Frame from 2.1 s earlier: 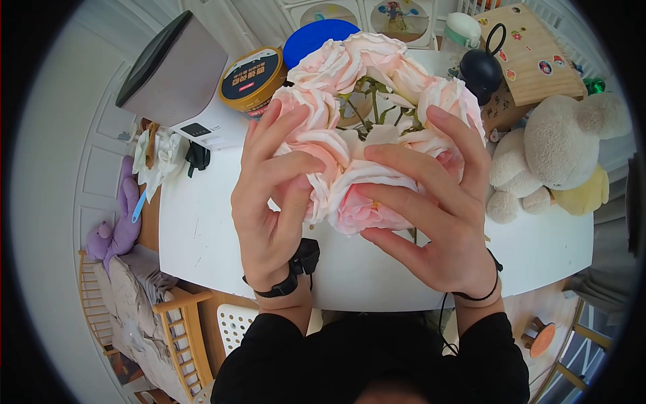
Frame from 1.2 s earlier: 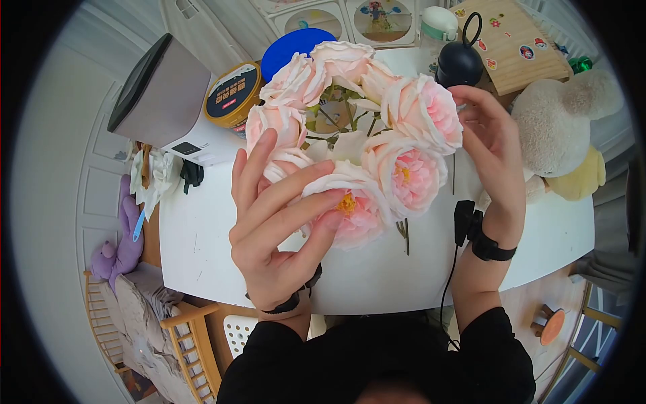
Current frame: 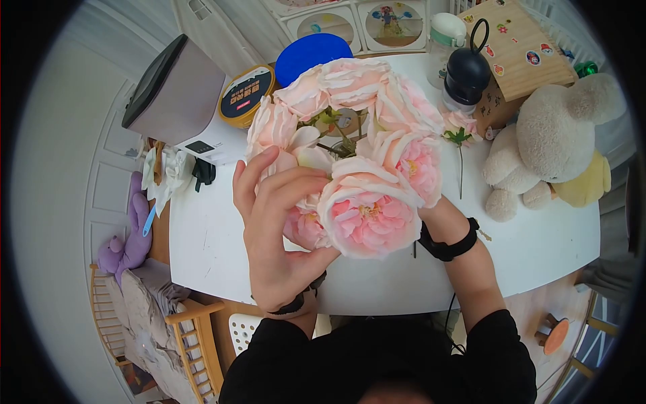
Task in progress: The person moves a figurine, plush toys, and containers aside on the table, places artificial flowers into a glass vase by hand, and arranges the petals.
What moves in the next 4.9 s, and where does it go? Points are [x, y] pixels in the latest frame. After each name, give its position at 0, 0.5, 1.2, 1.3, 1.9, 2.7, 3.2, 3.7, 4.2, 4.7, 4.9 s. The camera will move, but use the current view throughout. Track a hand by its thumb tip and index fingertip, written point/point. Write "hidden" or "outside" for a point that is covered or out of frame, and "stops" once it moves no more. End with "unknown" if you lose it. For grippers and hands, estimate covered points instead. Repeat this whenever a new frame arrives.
bunch of pink artificial roses: [345, 157] [339, 158] [342, 152] [345, 151] [339, 152] [347, 152] [333, 162] stops
clear glass vase: [345, 147] [345, 144] [345, 144] [345, 144] [345, 144] [342, 145] [337, 158] stops
left hand: [348, 225]/[324, 184] [336, 220]/[335, 194] [334, 223]/[324, 196] [333, 225]/[324, 187] [313, 280]/[282, 270] [317, 270]/[278, 266] [361, 242]/[343, 188] [364, 246]/[350, 198] [345, 238]/[337, 179] [350, 241]/[341, 194] [347, 243]/[342, 198]
right hand: [366, 204]/[347, 158] [456, 227]/[450, 201] [380, 229]/[370, 197] [382, 226]/[372, 195] [466, 126]/[465, 119] [383, 195]/[366, 160] [440, 168]/[433, 139] [404, 225]/[383, 193] [401, 231]/[396, 186] [400, 232]/[366, 186] [400, 239]/[359, 193]

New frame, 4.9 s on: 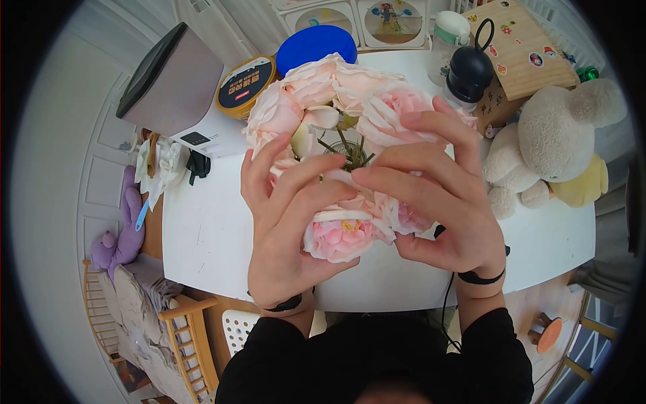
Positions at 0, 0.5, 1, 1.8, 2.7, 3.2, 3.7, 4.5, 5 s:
bunch of pink artificial roses: [347, 154] [352, 151] [346, 154] [349, 156] [355, 164] [352, 162] [349, 161] [351, 158] [354, 159]
left hand: [351, 238]/[349, 190] [354, 240]/[352, 180] [271, 266]/[232, 254] [248, 260]/[230, 246] [343, 228]/[322, 190] [337, 206]/[312, 187] [330, 207]/[309, 185] [316, 210]/[320, 192] [229, 240]/[215, 210]
right hand: [407, 234]/[368, 185] [405, 227]/[376, 171] [467, 190]/[468, 167] [396, 176]/[388, 137] [424, 251]/[423, 177] [403, 258]/[398, 190] [421, 209]/[399, 150] [441, 194]/[408, 174] [492, 140]/[490, 118]

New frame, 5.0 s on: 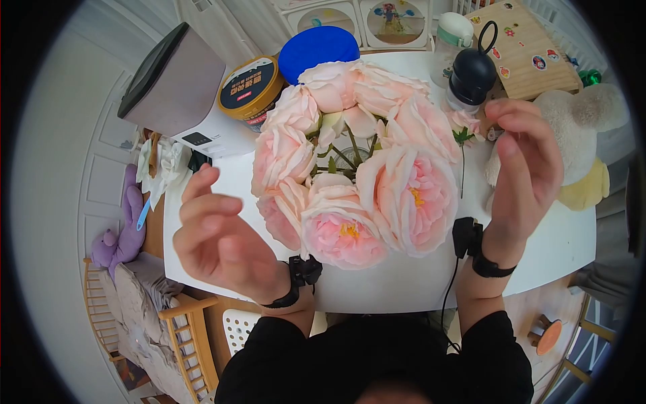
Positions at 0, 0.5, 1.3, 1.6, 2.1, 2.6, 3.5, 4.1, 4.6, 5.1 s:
bunch of pink artificial roses: [355, 165] [355, 165] [358, 158] [357, 158] [356, 159] [360, 160] [356, 158] [354, 168] [359, 168] [342, 170]
left hand: [231, 245]/[217, 215] [233, 226]/[224, 213] [344, 226]/[317, 171] [348, 237]/[326, 175] [353, 229]/[328, 173] [340, 209]/[321, 188] [305, 234]/[270, 215] [344, 233]/[323, 177] [318, 217]/[317, 195] [288, 213]/[299, 204]

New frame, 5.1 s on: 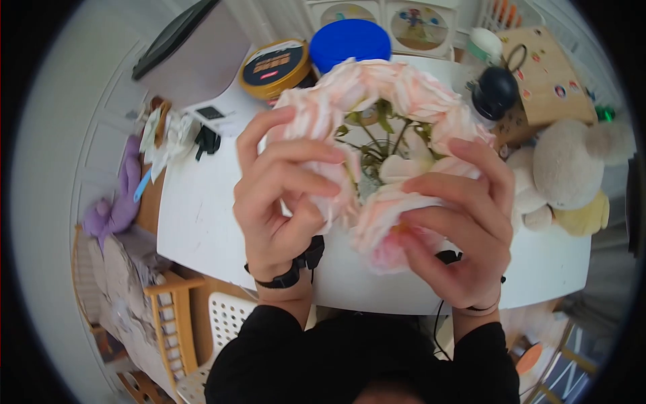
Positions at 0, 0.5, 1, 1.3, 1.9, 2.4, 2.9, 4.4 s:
bunch of pink artificial roses: [378, 160] [353, 161] [355, 162] [359, 161] [372, 156] [387, 157] [386, 154] [446, 140]
clear glass vase: [378, 157] [378, 157] [378, 157] [378, 157] [378, 157] [378, 157] [382, 145] [418, 133]
left hand: [313, 197]/[329, 189] [313, 190]/[310, 187] [333, 190]/[322, 180] [310, 205]/[289, 169] [319, 184]/[327, 171] [255, 165]/[252, 131] [245, 114]/[286, 94] [378, 184]/[371, 142]
right hand: [416, 237]/[417, 222] [416, 226]/[411, 211] [404, 235]/[415, 215] [379, 264]/[410, 210] [397, 268]/[417, 207] [451, 160]/[449, 132] [379, 122]/[378, 91] [469, 234]/[480, 194]

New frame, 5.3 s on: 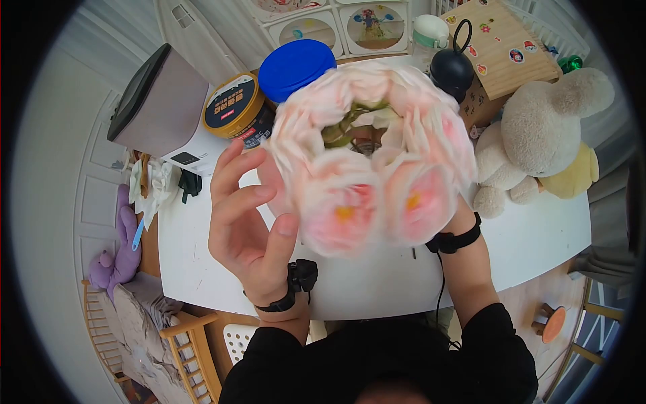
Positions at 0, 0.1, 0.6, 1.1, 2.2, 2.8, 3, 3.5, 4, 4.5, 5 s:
bunch of pink artificial roses: [368, 157] [362, 160] [351, 162] [343, 166] [354, 163] [343, 168] [338, 169] [343, 169] [340, 172] [342, 173] [349, 168]
clear glass vase: [361, 141] [358, 145] [352, 154] [347, 157] stops
left hand: [299, 216]/[270, 192] [302, 222]/[271, 194] [320, 236]/[288, 202] [342, 215]/[329, 189] [324, 219]/[307, 195] [344, 242]/[315, 183] [312, 236]/[285, 189] [299, 226]/[291, 205] [299, 230]/[294, 217] [326, 244]/[305, 218] [303, 225]/[299, 210]
right hand: [368, 160]/[358, 123] [391, 181]/[382, 145] [404, 175]/[397, 143] [436, 228]/[438, 194] [368, 149]/[360, 128] [378, 153]/[369, 132] [436, 151]/[432, 130] [376, 280]/[358, 239] [375, 280]/[357, 233] [455, 191]/[457, 160] [401, 181]/[393, 152]

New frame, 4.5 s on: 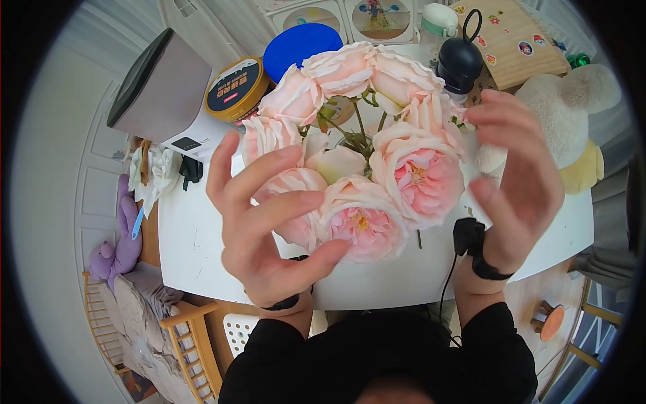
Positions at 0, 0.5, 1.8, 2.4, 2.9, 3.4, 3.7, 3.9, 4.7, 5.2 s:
bunch of pink artificial roses: [355, 151] [356, 152] [347, 165] [341, 166] [346, 165] [349, 163] [349, 166] [348, 166] [404, 169] [356, 139]
clear glass vase: [355, 141] [354, 144] [345, 159] [345, 159] [345, 159] [345, 159] [345, 159] [344, 158] [421, 196] [346, 130]
left hand: [336, 228]/[316, 199] [312, 207]/[308, 190] [353, 233]/[353, 223] [307, 258]/[259, 217] [356, 244]/[343, 215] [347, 235]/[332, 228] [250, 248]/[224, 239] [243, 249]/[216, 236] unknown
right hand: [472, 174]/[474, 143] [411, 168]/[402, 137] [424, 231]/[405, 185] [439, 237]/[449, 174] [435, 224]/[434, 203] [472, 206]/[479, 172] [412, 176]/[403, 124] [404, 189]/[390, 130] [419, 197]/[419, 137] [391, 169]/[388, 107]

